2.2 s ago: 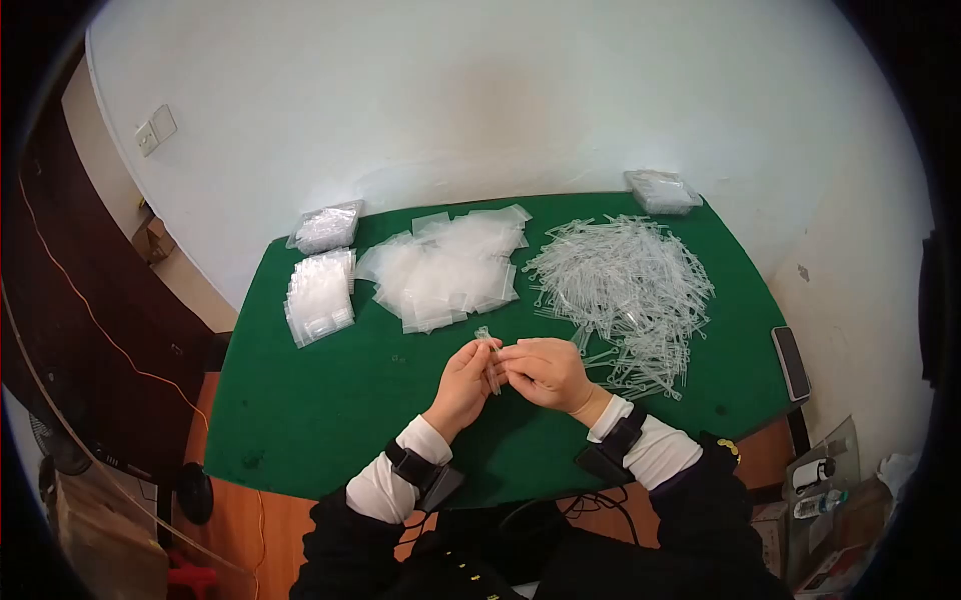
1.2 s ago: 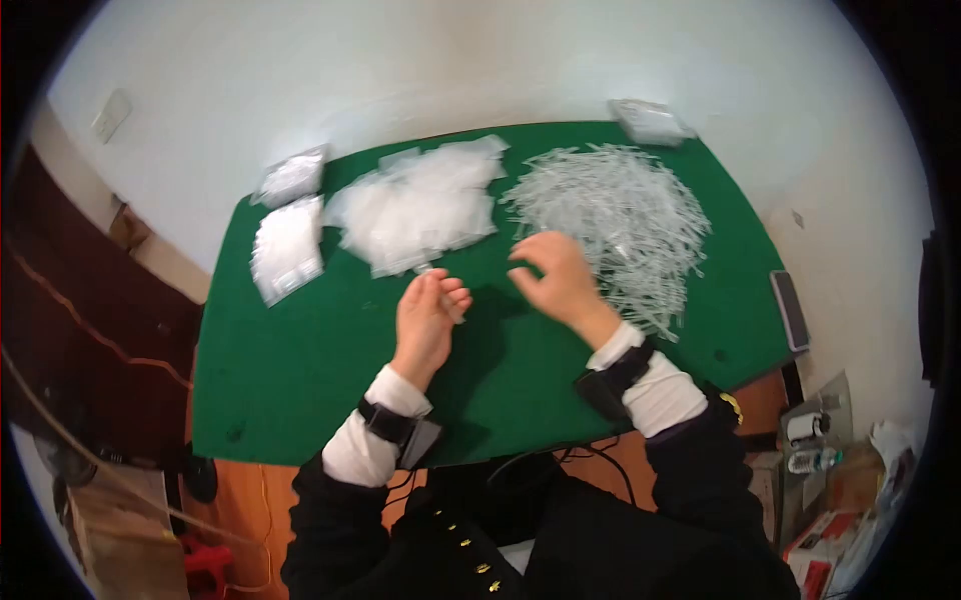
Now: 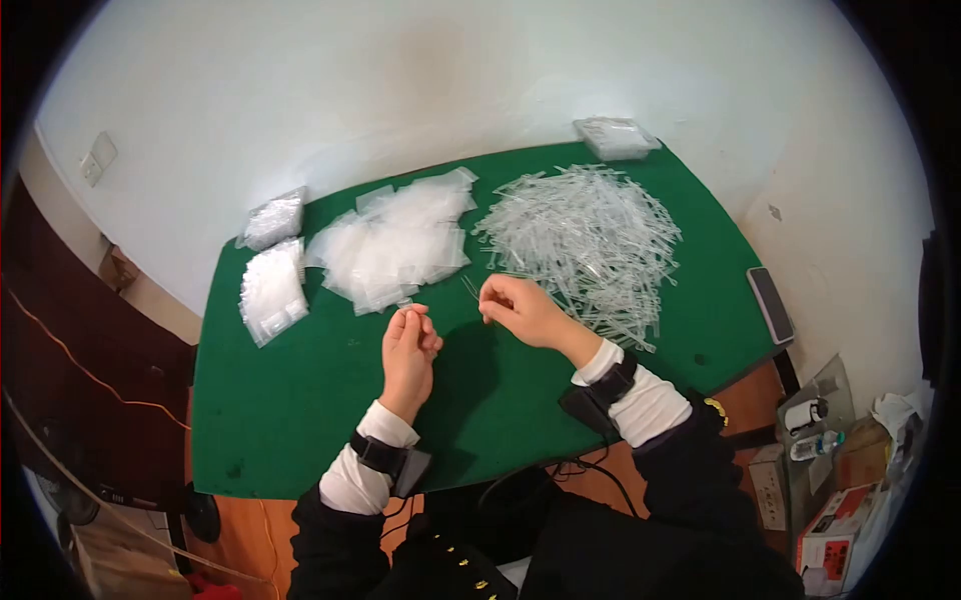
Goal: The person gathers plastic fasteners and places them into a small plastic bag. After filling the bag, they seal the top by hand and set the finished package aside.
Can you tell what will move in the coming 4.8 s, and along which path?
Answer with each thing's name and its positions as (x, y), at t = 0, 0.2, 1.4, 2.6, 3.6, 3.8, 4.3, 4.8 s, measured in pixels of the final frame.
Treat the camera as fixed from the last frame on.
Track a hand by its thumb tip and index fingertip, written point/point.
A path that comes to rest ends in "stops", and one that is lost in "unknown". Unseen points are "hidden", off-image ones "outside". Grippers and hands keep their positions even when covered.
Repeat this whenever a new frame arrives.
bundle of clear plastic fasteners: (413, 322) (417, 320) (445, 340) (468, 335) (470, 334) (469, 333) (463, 332) (452, 329)
clear plastic fastener: (471, 289) (456, 310) (449, 307) hidden hidden hidden hidden hidden
left hand: (409, 311)/(425, 310) (415, 310)/(431, 308) (436, 316)/(454, 316) (470, 341)/(484, 337) (474, 345)/(485, 339) (473, 345)/(484, 339) (463, 336)/(475, 329) (458, 329)/(470, 322)
right hand: (485, 307)/(489, 307) (471, 330)/(473, 330) (479, 306)/(478, 313) (475, 322)/(473, 317) (471, 332)/(471, 321) (472, 332)/(470, 321) (532, 287)/(532, 282) (540, 326)/(539, 320)

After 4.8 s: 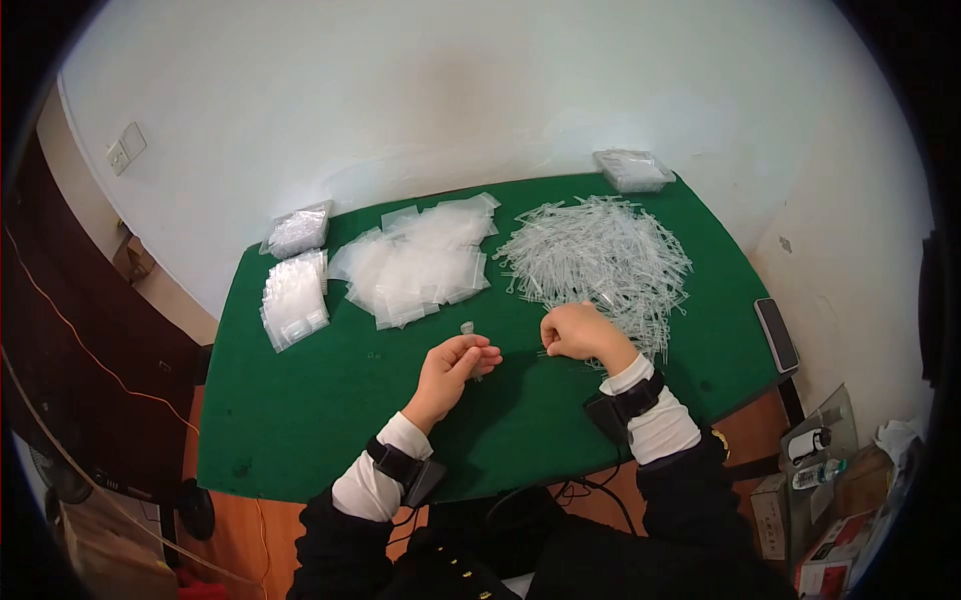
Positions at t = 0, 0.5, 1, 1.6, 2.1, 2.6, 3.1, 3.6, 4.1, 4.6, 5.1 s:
bundle of clear plastic fasteners: (471, 348) (468, 350) (467, 346) (458, 340) (455, 335) (469, 348) (477, 356) (474, 354) (461, 342) (449, 338) (435, 339)
clear plastic fastener: (548, 352) (515, 305) (475, 344) hidden hidden hidden hidden hidden hidden hidden hidden
clear plastic fastener: hidden hidden hidden hidden hidden hidden hidden hidden hidden (544, 300) (514, 312)
left hand: (477, 348)/(489, 343) (467, 343)/(479, 336) (460, 339)/(475, 333) (447, 332)/(460, 326) (453, 335)/(464, 326) (470, 345)/(481, 341) (479, 352)/(493, 344) (474, 348)/(488, 344) (466, 343)/(475, 340) (454, 337)/(462, 330) (433, 328)/(441, 321)
right hand: (554, 350)/(554, 344) (518, 315)/(520, 311) (491, 352)/(489, 343) (482, 363)/(478, 351) (486, 372)/(481, 360) (492, 351)/(487, 327) (493, 347)/(482, 324) (499, 337)/(496, 316) (563, 307)/(559, 308) (550, 300)/(550, 304) (523, 310)/(518, 308)

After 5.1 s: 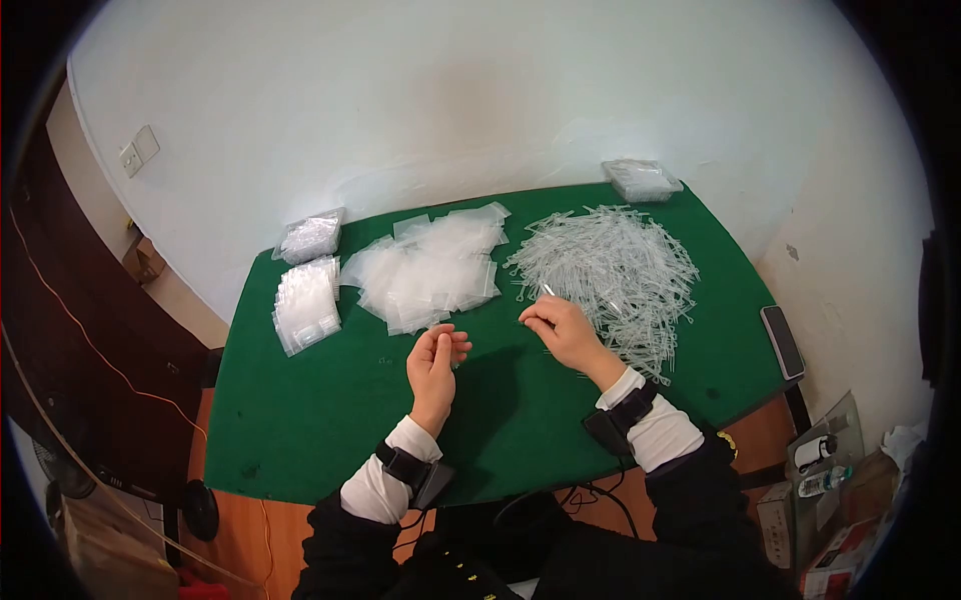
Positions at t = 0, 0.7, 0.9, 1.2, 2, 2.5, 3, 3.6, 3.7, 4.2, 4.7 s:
bundle of clear plastic fasteners: (446, 345) (479, 361) (490, 370) (499, 377) (500, 371) (500, 369) (466, 351) (443, 348) (447, 348) (460, 351) (472, 356)
clear plastic fastener: (524, 319) (508, 360) (510, 354) (511, 359) hidden hidden hidden hidden hidden hidden hidden
clear plastic fastener: hidden hidden hidden hidden hidden hidden hidden (555, 341) (555, 341) (542, 325) (540, 310)
left hand: (444, 335)/(453, 328) (479, 350)/(491, 347) (493, 361)/(507, 362) (500, 371)/(514, 370) (503, 374)/(516, 370) (503, 375)/(515, 365) (467, 344)/(475, 340) (443, 338)/(455, 336) (448, 337)/(461, 336) (458, 340)/(471, 343) (471, 345)/(487, 350)
right hand: (533, 318)/(528, 316) (517, 354)/(515, 349) (517, 343)/(516, 337) (518, 344)/(517, 332) (510, 357)/(506, 346) (509, 354)/(505, 346) (550, 326)/(552, 319) (566, 338)/(561, 333) (563, 338)/(560, 335) (546, 327)/(547, 323) (546, 307)/(544, 300)

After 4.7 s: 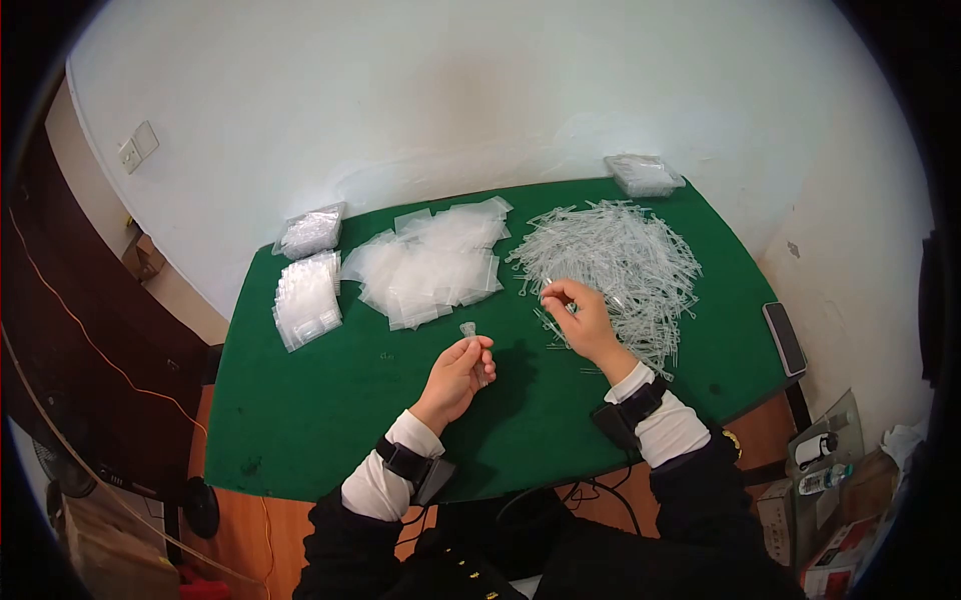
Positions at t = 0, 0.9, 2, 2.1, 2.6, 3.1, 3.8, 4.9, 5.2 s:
bundle of clear plastic fasteners: (475, 351) (498, 370) (505, 372) (505, 370) (505, 368) (503, 368) (508, 365) (453, 345) (466, 348)
clear plastic fastener: (544, 304) (509, 356) hidden hidden hidden hidden hidden hidden hidden
clear plastic fastener: hidden hidden hidden hidden hidden hidden (550, 317) (517, 339) (503, 378)
left hand: (474, 339)/(490, 345) (501, 361)/(518, 366) (511, 369)/(526, 374) (511, 369)/(527, 371) (510, 367)/(527, 362) (508, 363)/(526, 361) (511, 371)/(522, 370) (451, 331)/(465, 336) (464, 334)/(477, 337)
right hand: (549, 302)/(547, 294) (515, 344)/(514, 341) (514, 357)/(515, 345) (513, 358)/(513, 344) (509, 355)/(509, 339) unknown

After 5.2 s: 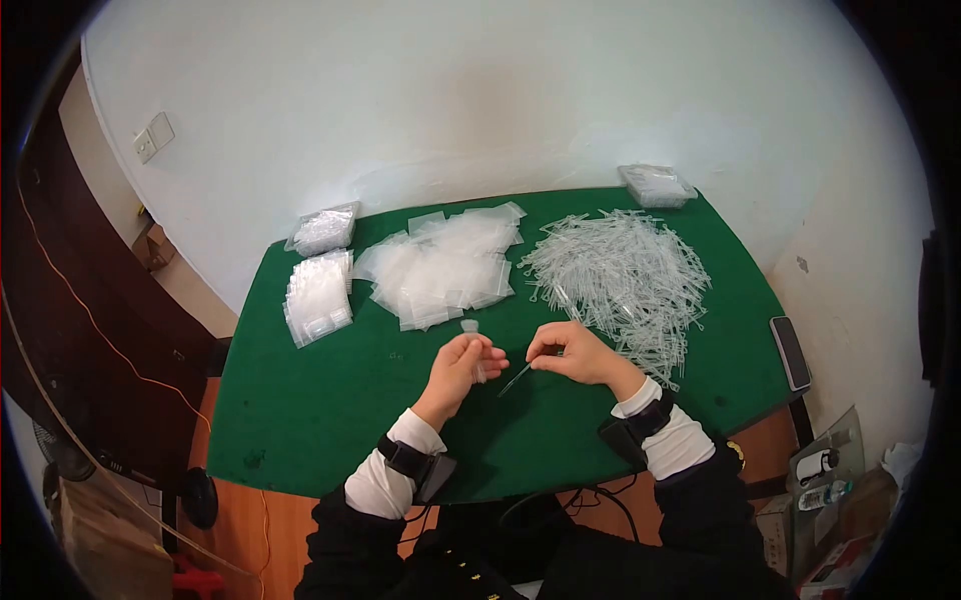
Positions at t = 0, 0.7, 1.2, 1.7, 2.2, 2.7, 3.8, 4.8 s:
bundle of clear plastic fasteners: (476, 351) (511, 380) (515, 382) (492, 363) (501, 360) (493, 361) (511, 383) (513, 373)
clear plastic fastener: (514, 381) (520, 375) (545, 410) (545, 410) (551, 416) (518, 387) (519, 382) hidden
left hand: (475, 337)/(487, 341) (516, 375)/(530, 381) (522, 380)/(535, 383) (498, 353)/(510, 356) (508, 358)/(518, 361) (494, 349)/(507, 353) (516, 374)/(529, 384) (520, 379)/(535, 372)
right hand: (537, 365)/(535, 360) (532, 360)/(532, 346) (528, 363)/(525, 354) (535, 390)/(533, 379) (544, 402)/(538, 392) (539, 383)/(540, 376) (525, 365)/(532, 359) (526, 364)/(521, 359)

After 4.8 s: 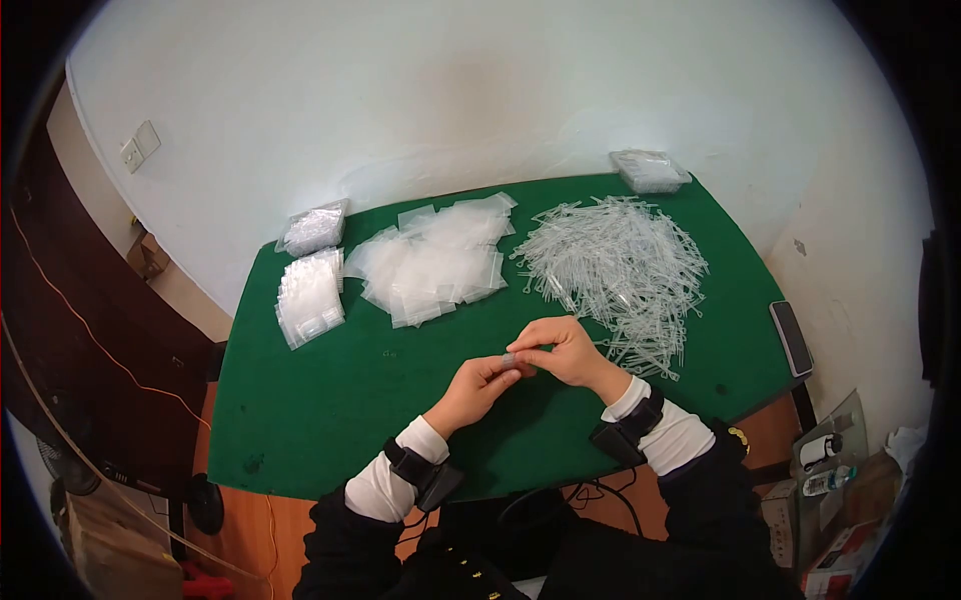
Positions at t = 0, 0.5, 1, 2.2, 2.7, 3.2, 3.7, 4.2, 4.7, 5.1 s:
bundle of clear plastic fasteners: (508, 367) (509, 366) (510, 372) (502, 365) (484, 352) (484, 351) (505, 370) (509, 373) stops
clear plastic fastener: hidden hidden hidden hidden (544, 327) (538, 330) (534, 348) (522, 356) hidden hidden
left hand: (515, 374)/(530, 366) (515, 376)/(524, 370) (514, 376)/(523, 367) (512, 366)/(522, 359) (490, 344)/(501, 342) (485, 341)/(498, 339) (507, 360)/(523, 362) (511, 366)/(530, 368) stops
right hand: (520, 358)/(514, 353) (517, 365)/(515, 360) (513, 373)/(511, 365) (569, 316)/(577, 305) (577, 316)/(573, 317) (555, 321)/(552, 321) (532, 343)/(522, 317) (521, 355)/(514, 330) (521, 357)/(510, 334) (520, 357)/(508, 337)

